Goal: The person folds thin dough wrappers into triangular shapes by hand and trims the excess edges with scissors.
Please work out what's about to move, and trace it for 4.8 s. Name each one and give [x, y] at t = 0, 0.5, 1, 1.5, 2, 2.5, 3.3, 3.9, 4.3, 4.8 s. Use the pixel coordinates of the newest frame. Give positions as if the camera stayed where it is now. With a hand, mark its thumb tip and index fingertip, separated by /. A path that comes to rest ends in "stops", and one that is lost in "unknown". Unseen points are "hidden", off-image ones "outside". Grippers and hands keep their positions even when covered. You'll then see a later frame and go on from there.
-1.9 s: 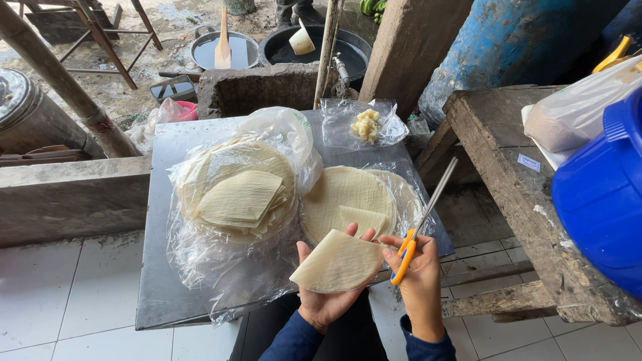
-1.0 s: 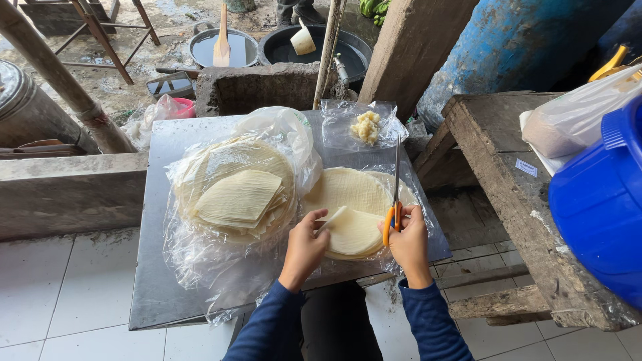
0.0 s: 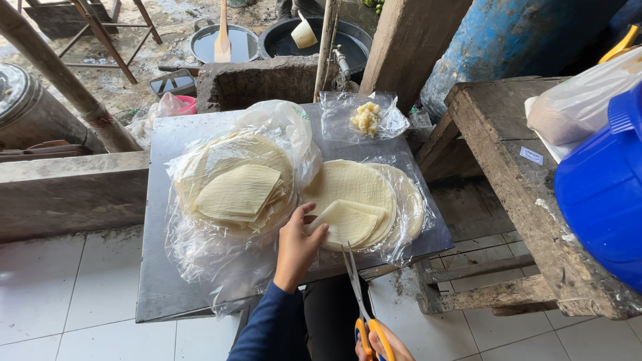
orange-handled scissors: [362, 313] [388, 319] [426, 213] [378, 180] stops
thin wedge-shaped dough wrapper: [346, 225] [366, 220] [360, 223] [354, 222] [352, 222] [352, 228] [358, 222] [339, 228] [334, 230] [337, 225]
left hand: [325, 224]/[312, 202] [363, 226]/[360, 198] [347, 215]/[341, 194] [339, 210]/[339, 185] [340, 212]/[348, 189] [338, 212]/[333, 190] [345, 217]/[348, 192] [333, 224]/[343, 209] [323, 223]/[336, 221] [327, 220]/[338, 212]
right hand: [375, 331]/[362, 337] [396, 335]/[381, 332] [419, 241]/[432, 228] [369, 218]/[378, 203] [364, 223]/[371, 217] [362, 220]/[368, 211] [370, 224]/[372, 220] [368, 245]/[360, 234] [393, 203]/[400, 191] [383, 200]/[396, 185]

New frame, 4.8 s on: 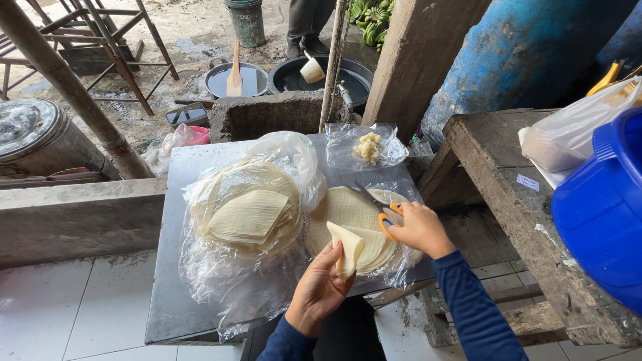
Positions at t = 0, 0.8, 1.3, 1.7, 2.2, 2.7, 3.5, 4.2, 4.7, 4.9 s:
orange-handled scissors: [382, 209] [386, 307] [389, 302] [388, 302] [387, 305] [381, 304] [386, 304] [384, 302] [387, 297] [379, 291]
thin wedge-shaped dough wrapper: [346, 248] [337, 232] [357, 245] [359, 246] [359, 247] [358, 245] [370, 254] [366, 252] [372, 259] [366, 255]
left hand: [336, 243]/[347, 236] [327, 228]/[335, 218] [352, 238]/[356, 221] [354, 241]/[358, 224] [354, 241]/[360, 224] [354, 239]/[361, 221] [367, 251]/[374, 234] [362, 248]/[370, 227] [368, 257]/[376, 238] [364, 257]/[371, 240]
right hand: [390, 225]/[403, 211] [396, 323]/[375, 324] [411, 320]/[393, 318] [400, 314]/[387, 319] [397, 315]/[378, 337] [397, 353]/[379, 338] [405, 345]/[371, 328] [414, 342]/[370, 330] [411, 336]/[370, 319] [394, 332]/[365, 317]

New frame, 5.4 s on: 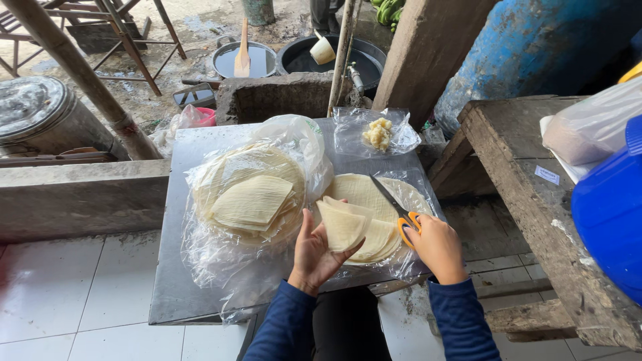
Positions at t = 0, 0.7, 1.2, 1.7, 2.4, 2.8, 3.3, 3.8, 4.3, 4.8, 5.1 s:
thin wedge-shaped dough wrapper: [345, 224] [342, 228] [264, 209] [256, 191] [319, 183] [324, 179] [339, 182] [349, 185] [353, 187] [356, 192] [358, 194]
folded triangular dough wrapper: hidden [302, 245] [223, 246] [206, 231] [252, 208] [266, 206] [285, 206] [287, 208] stops
left hand: [303, 209]/[347, 202] [294, 219]/[343, 208] [205, 223]/[248, 193] [197, 206]/[231, 174] [243, 189]/[294, 169] [254, 184]/[303, 165] [270, 186]/[326, 168] [267, 188]/[329, 171] stops
right hand: [405, 225]/[418, 219] [370, 207]/[371, 203] [331, 192]/[274, 199] [333, 198]/[283, 181] [359, 193]/[339, 177] [381, 189]/[340, 170] [387, 190]/[354, 176] [395, 194]/[362, 176] [400, 194]/[373, 171] stops

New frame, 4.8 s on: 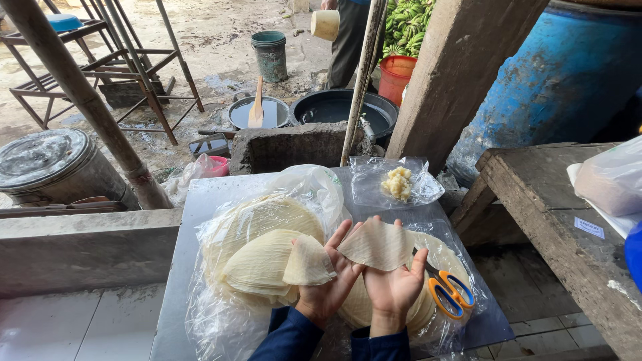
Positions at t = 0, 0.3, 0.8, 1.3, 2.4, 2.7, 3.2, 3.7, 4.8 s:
thin wedge-shaped dough wrapper: [377, 245] [380, 247] [379, 249] [381, 250] [386, 254] [459, 269] [474, 273] [410, 266] [422, 266]
folded triangular dough wrapper: [308, 263] [309, 264] [311, 265] [315, 266] [332, 268] [351, 284] [398, 296] stops
left hand: [288, 239]/[350, 222] [291, 239]/[353, 224] [294, 240]/[355, 224] [295, 241]/[358, 226] [328, 241]/[359, 234] [367, 257]/[367, 242] [367, 252]/[361, 227] [379, 264]/[403, 259] [410, 260]/[415, 248]
right hand: [425, 249]/[395, 221] [426, 250]/[394, 221] [426, 247]/[391, 223] [428, 248]/[395, 222] [426, 248]/[406, 224] [507, 278]/[492, 246] [526, 283]/[507, 248] [426, 255]/[418, 231] [455, 290]/[459, 291]

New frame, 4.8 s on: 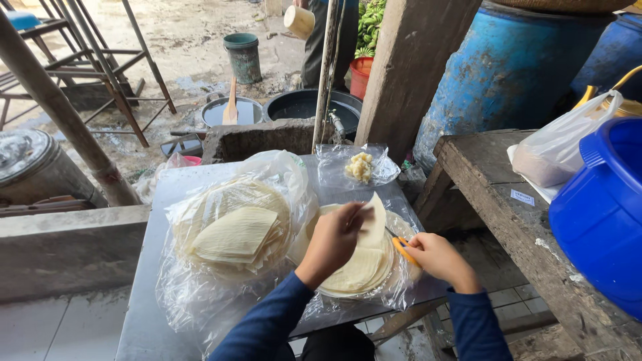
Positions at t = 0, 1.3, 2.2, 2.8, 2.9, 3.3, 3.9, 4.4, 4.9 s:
orange-handled scissors: [398, 242] hidden outside outside outside [350, 355] [346, 347] [347, 334] [388, 323]
thin wedge-shaped dough wrapper: [371, 223] [315, 294] [323, 300] [320, 298] [319, 298] [319, 299] [317, 299] [320, 299] [330, 288]
left hand: [361, 217]/[365, 208] [307, 308]/[291, 273] [320, 316]/[296, 273] [316, 316]/[294, 272] [316, 315]/[293, 271] [315, 317]/[291, 270] [314, 316]/[290, 269] [311, 314]/[287, 271] [319, 279]/[293, 246]

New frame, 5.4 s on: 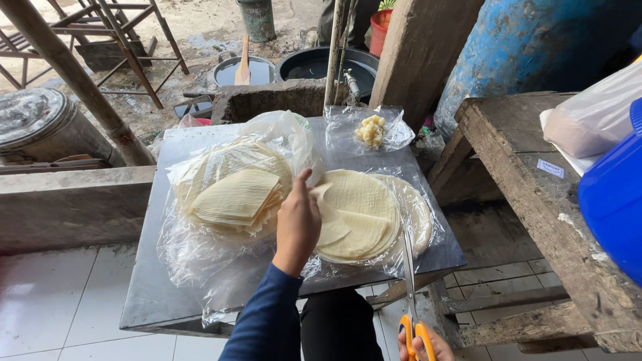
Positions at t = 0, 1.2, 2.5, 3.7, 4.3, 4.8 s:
orange-handled scissors: [411, 306] [383, 199] [383, 199] [396, 263] [382, 280] [379, 289]
thin wedge-shaped dough wrapper: [321, 196] [305, 212] stops
folded triangular dough wrapper: [361, 231] [361, 220] [375, 216] [346, 193] [352, 196] [354, 203]
left hand: [312, 196]/[305, 170] [359, 222]/[355, 196] [367, 204]/[369, 192] [340, 188]/[340, 174] [347, 190]/[348, 173] [353, 196]/[364, 178]
right hand: [417, 337]/[402, 337] [388, 230]/[378, 215] [390, 207]/[393, 209] [426, 300]/[383, 276] [408, 313]/[373, 292] [402, 321]/[368, 297]

